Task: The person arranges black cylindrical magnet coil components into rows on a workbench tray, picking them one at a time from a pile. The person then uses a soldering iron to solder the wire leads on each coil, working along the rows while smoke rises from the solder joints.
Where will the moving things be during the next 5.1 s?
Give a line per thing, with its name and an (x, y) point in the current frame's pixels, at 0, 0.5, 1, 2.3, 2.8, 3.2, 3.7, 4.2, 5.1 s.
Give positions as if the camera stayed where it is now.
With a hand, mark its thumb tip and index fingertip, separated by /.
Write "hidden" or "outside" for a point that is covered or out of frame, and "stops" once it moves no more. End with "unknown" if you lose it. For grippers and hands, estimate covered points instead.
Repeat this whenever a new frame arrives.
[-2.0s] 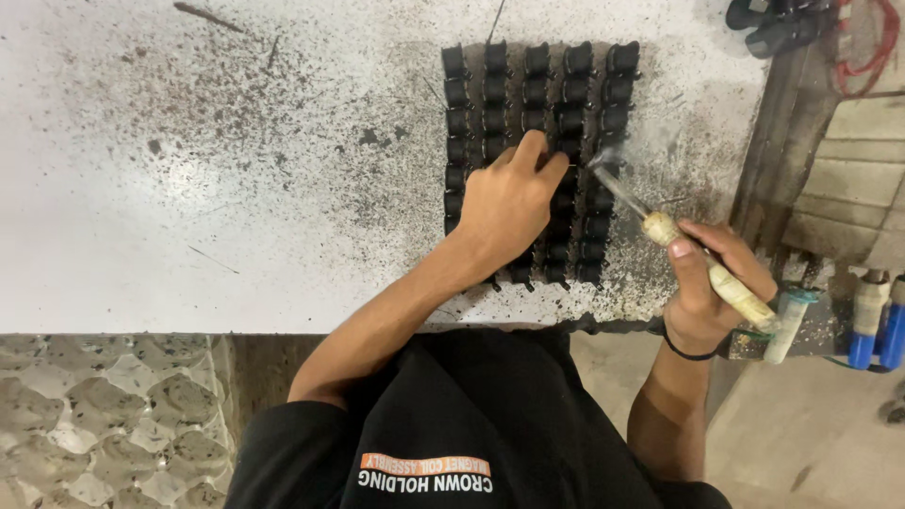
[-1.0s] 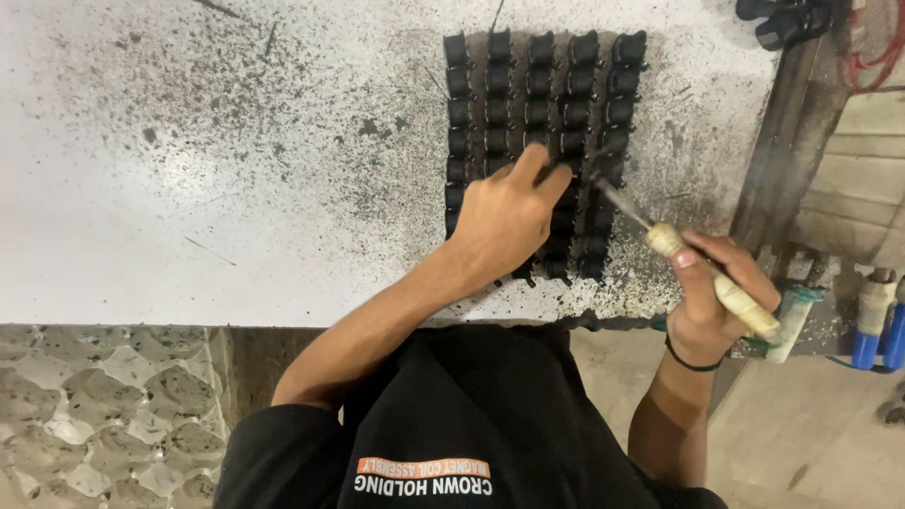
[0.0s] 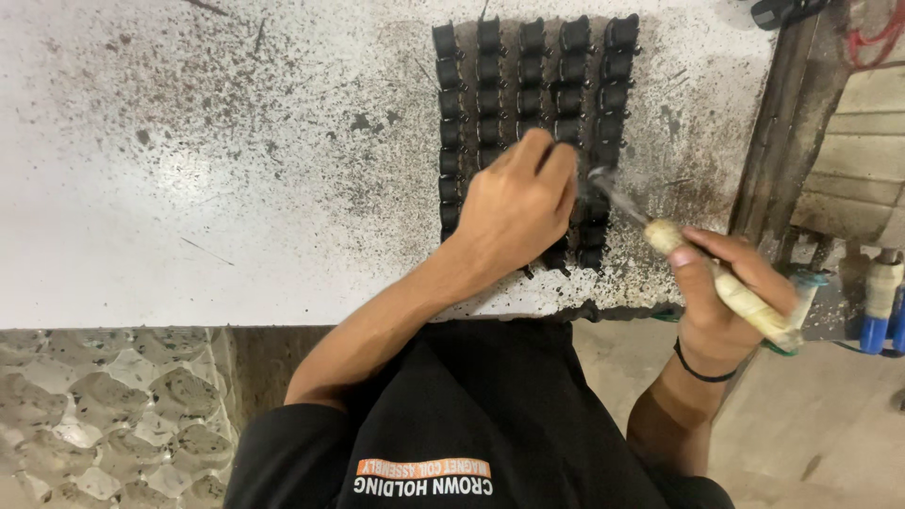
soldering iron with cream taped handle: (693, 262) (677, 280) (667, 290) (655, 320) (650, 319) (649, 318) (657, 347) (648, 346) (651, 377)
thin piece of solder wire: (570, 179) (570, 187) hidden hidden hidden hidden (557, 251) (555, 259) (553, 273)
left hand: (562, 182)/(561, 168) (543, 205)/(555, 182) (547, 226)/(559, 210) (540, 253)/(553, 231) (547, 253)/(556, 238) (548, 243)/(561, 223) (524, 269)/(549, 244) (543, 275)/(556, 257) (521, 291)/(545, 273)
right hand: (678, 245)/(692, 238) (667, 279)/(679, 267) (653, 280)/(667, 269) (641, 312)/(656, 302) (632, 306)/(651, 292) (628, 309)/(647, 292) (652, 343)/(661, 330) (632, 333)/(648, 320) (645, 372)/(656, 356)

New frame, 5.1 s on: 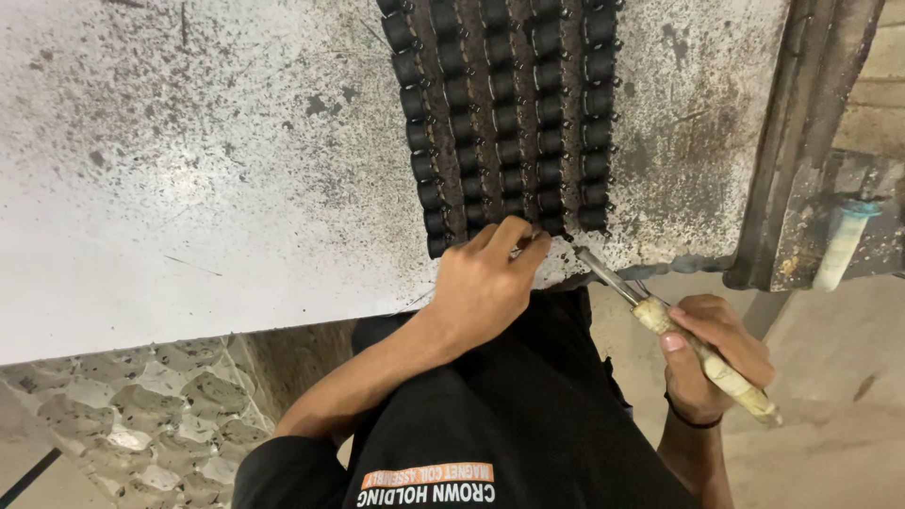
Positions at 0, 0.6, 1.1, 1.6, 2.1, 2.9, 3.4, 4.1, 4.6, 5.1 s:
soldering iron with cream taped handle: (674, 334) (663, 328) (694, 327) (636, 335) (622, 342) (646, 310) (628, 314) (666, 279) (642, 282) (626, 288)
thin piece of solder wire: (554, 236) hidden hidden (521, 242) (534, 243) (523, 218) (528, 207) (536, 190) (541, 195) (527, 202)
left hand: (522, 259)/(546, 237) (541, 258)/(554, 244) (471, 246)/(485, 218) (491, 265)/(508, 244) (509, 265)/(520, 247) (494, 237)/(513, 201) (512, 244)/(524, 221) (494, 223)/(507, 191) (510, 230)/(522, 198) (518, 233)/(530, 191)
right hand: (667, 329)/(679, 310) (645, 317)/(661, 308) (682, 321)/(690, 306) (627, 327)/(640, 311) (605, 325)/(622, 317) (640, 308)/(653, 293) (608, 300)/(625, 291) (664, 278)/(672, 266) (631, 271)/(647, 261) (603, 271)/(620, 259)

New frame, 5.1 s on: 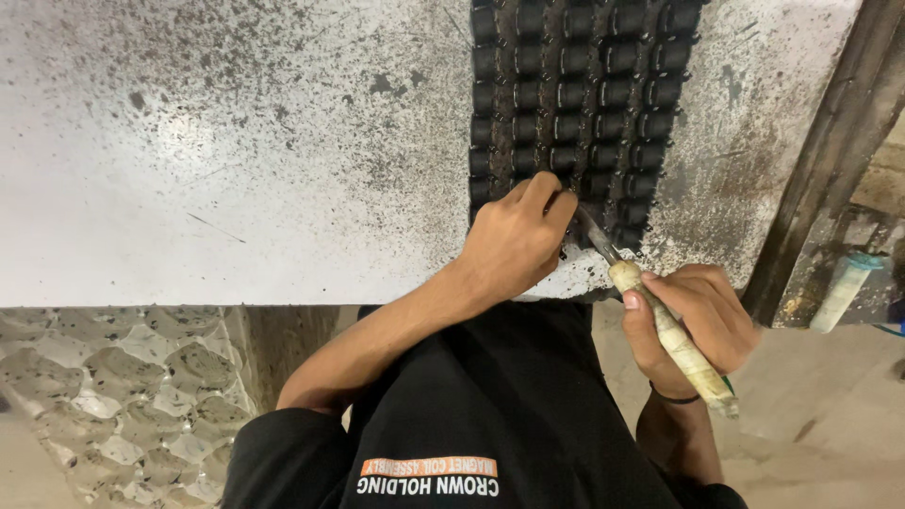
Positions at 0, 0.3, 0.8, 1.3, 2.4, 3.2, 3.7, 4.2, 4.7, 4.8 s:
soldering iron with cream taped handle: (653, 307) (687, 299) (667, 323) (676, 332) (731, 267) (676, 272) (683, 266) (699, 239) (681, 239) (681, 237)
thin piece of solder wire: (574, 212) (572, 216) (564, 231) (559, 227) (560, 214) hidden hidden (583, 142) (589, 141) (591, 140)
left hand: (547, 241)/(568, 202) (513, 230)/(537, 209) (532, 252)/(548, 228) (514, 250)/(537, 218) (520, 232)/(529, 209) (553, 209)/(566, 182) (549, 205)/(562, 177) (548, 169)/(566, 138) (558, 172)/(574, 143) (561, 171)/(575, 145)
right hand: (632, 289)/(651, 279) (679, 289)/(686, 282) (657, 315)/(669, 305) (667, 320)/(675, 310) (754, 252)/(745, 252) (659, 253)/(677, 251) (664, 242)/(686, 239) (702, 237)/(722, 224) (664, 219)/(681, 214) (661, 216)/(681, 209)

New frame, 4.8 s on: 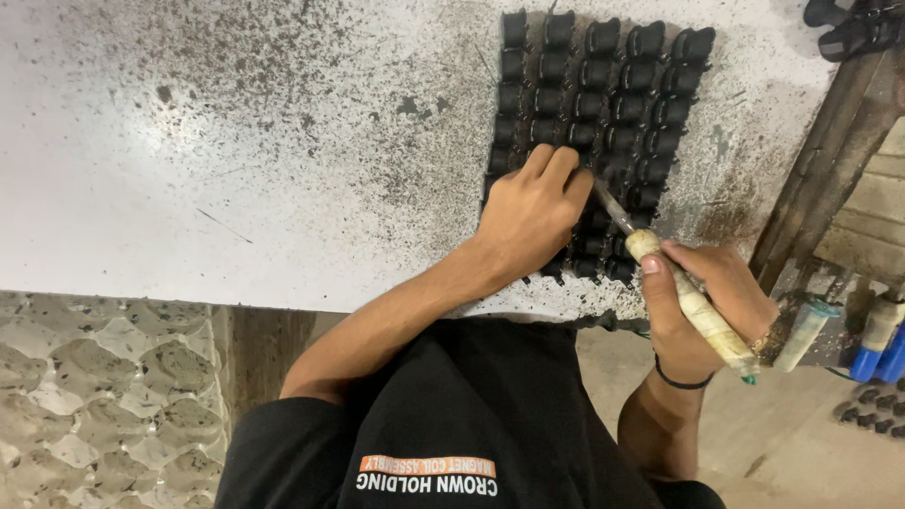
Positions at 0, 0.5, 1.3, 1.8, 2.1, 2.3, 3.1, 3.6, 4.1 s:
soldering iron with cream taped handle: (670, 276) (703, 269) (690, 246) (685, 247) (710, 229) (708, 217) (698, 211) (727, 199) (720, 179)
thin piece of solder wire: (596, 180) (605, 180) hidden hidden (693, 95) hidden hidden hidden hidden
left hand: (562, 203)/(578, 181) (551, 197)/(576, 180) (571, 179)/(585, 158) (573, 170)/(586, 149) (589, 125)/(621, 104) (577, 109)/(604, 71) (577, 143)/(586, 130) (604, 124)/(622, 105) (573, 113)/(586, 99)
right hand: (653, 255)/(672, 250) (694, 249)/(710, 242) (678, 232)/(689, 227) (667, 226)/(686, 222) (709, 215)/(721, 206) (707, 213)/(725, 203) (679, 191)/(693, 184) (730, 189)/(739, 178) (722, 172)/(732, 161)

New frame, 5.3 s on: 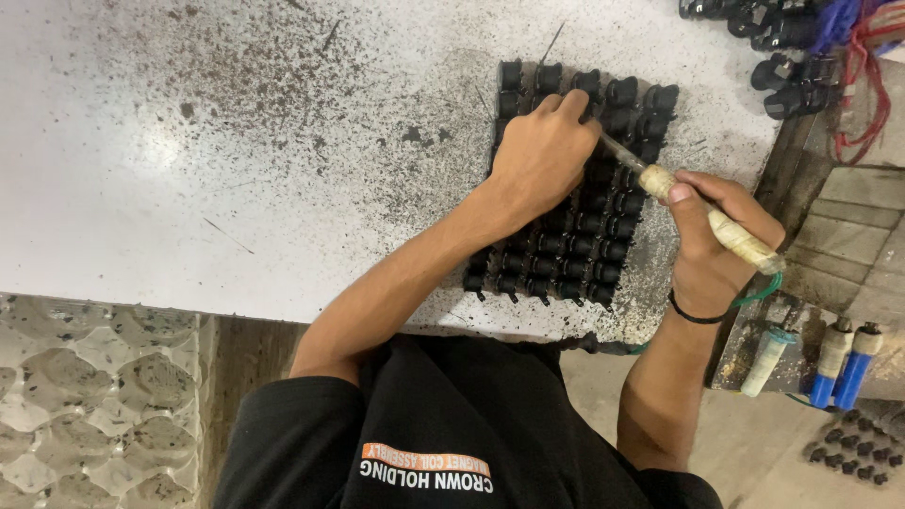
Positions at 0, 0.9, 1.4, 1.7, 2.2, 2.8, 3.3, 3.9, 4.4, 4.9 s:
soldering iron with cream taped handle: (684, 202) (703, 168) (701, 164) (699, 163) (713, 168) (788, 431) (810, 350) (810, 350) hidden hidden
white soldering iron with teal collar: (772, 346) (772, 346) (772, 346) (772, 346) (772, 346) (772, 346) (773, 349) (659, 346) (634, 345) (576, 397)
thin piece of solder wire: hidden hidden hidden hidden (599, 86) (609, 388) (593, 369) (585, 357) (578, 347) (504, 299)
left hand: (568, 147)/(574, 139) (569, 100)/(584, 87) (578, 105)/(587, 98) (574, 111)/(585, 100) (561, 108)/(582, 74) (583, 378)/(612, 378) (575, 361)/(594, 361) (629, 364)/(637, 364) (543, 333)/(576, 330) (473, 307)/(495, 294)
right hand: (676, 188)/(680, 179) (702, 162)/(703, 149) (694, 154)/(697, 136) (683, 149)/(691, 133) (705, 156)/(708, 143) (806, 453)/(790, 422) (728, 343)/(753, 347) (615, 352)/(641, 352) (647, 397)/(629, 333) (570, 406)/(582, 389)

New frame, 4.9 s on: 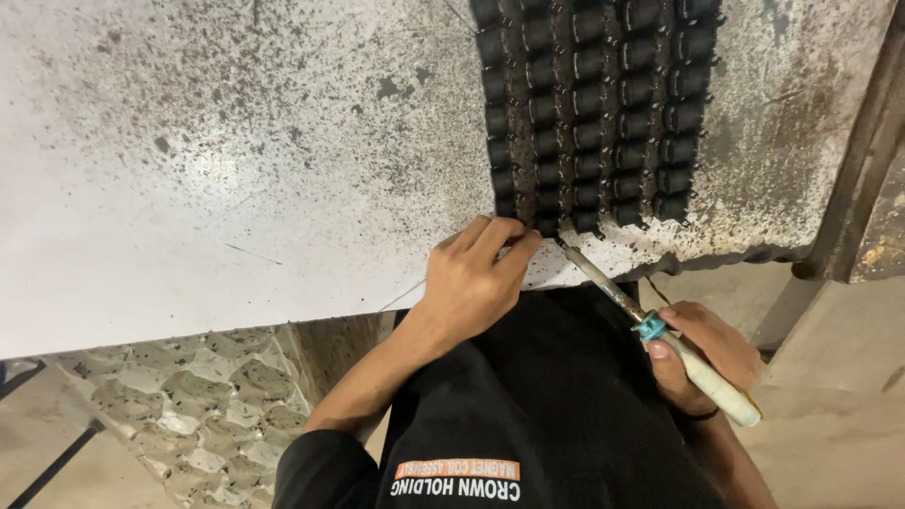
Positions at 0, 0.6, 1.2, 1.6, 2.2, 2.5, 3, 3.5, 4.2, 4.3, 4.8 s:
white soldering iron with teal collar: (656, 334) (638, 348) (668, 315) (658, 318) (672, 317) (674, 289) (645, 291) (682, 254) (704, 225) (698, 218) (656, 218)
thin piece of solder wire: (547, 238) (552, 226) (558, 214) (558, 219) (564, 216) (560, 187) (561, 173) (563, 159) (568, 139) (569, 101) (575, 126)
left hand: (515, 254)/(535, 235) (539, 263)/(554, 239) (533, 243)/(544, 205) (530, 240)/(541, 219) (519, 248)/(543, 216) (521, 208)/(546, 167) (541, 224)/(562, 186) (525, 184)/(546, 140) (516, 170)/(535, 144) (507, 149)/(527, 111) (547, 159)/(557, 133)
right hand: (655, 337)/(668, 314) (632, 339)/(651, 319) (668, 320)/(683, 292) (656, 316)/(671, 293) (669, 319)/(683, 290) (674, 295)/(688, 269) (642, 294)/(665, 268) (688, 259)/(703, 233) (716, 227)/(729, 197) (713, 220)/(734, 192) (664, 216)/(689, 191)

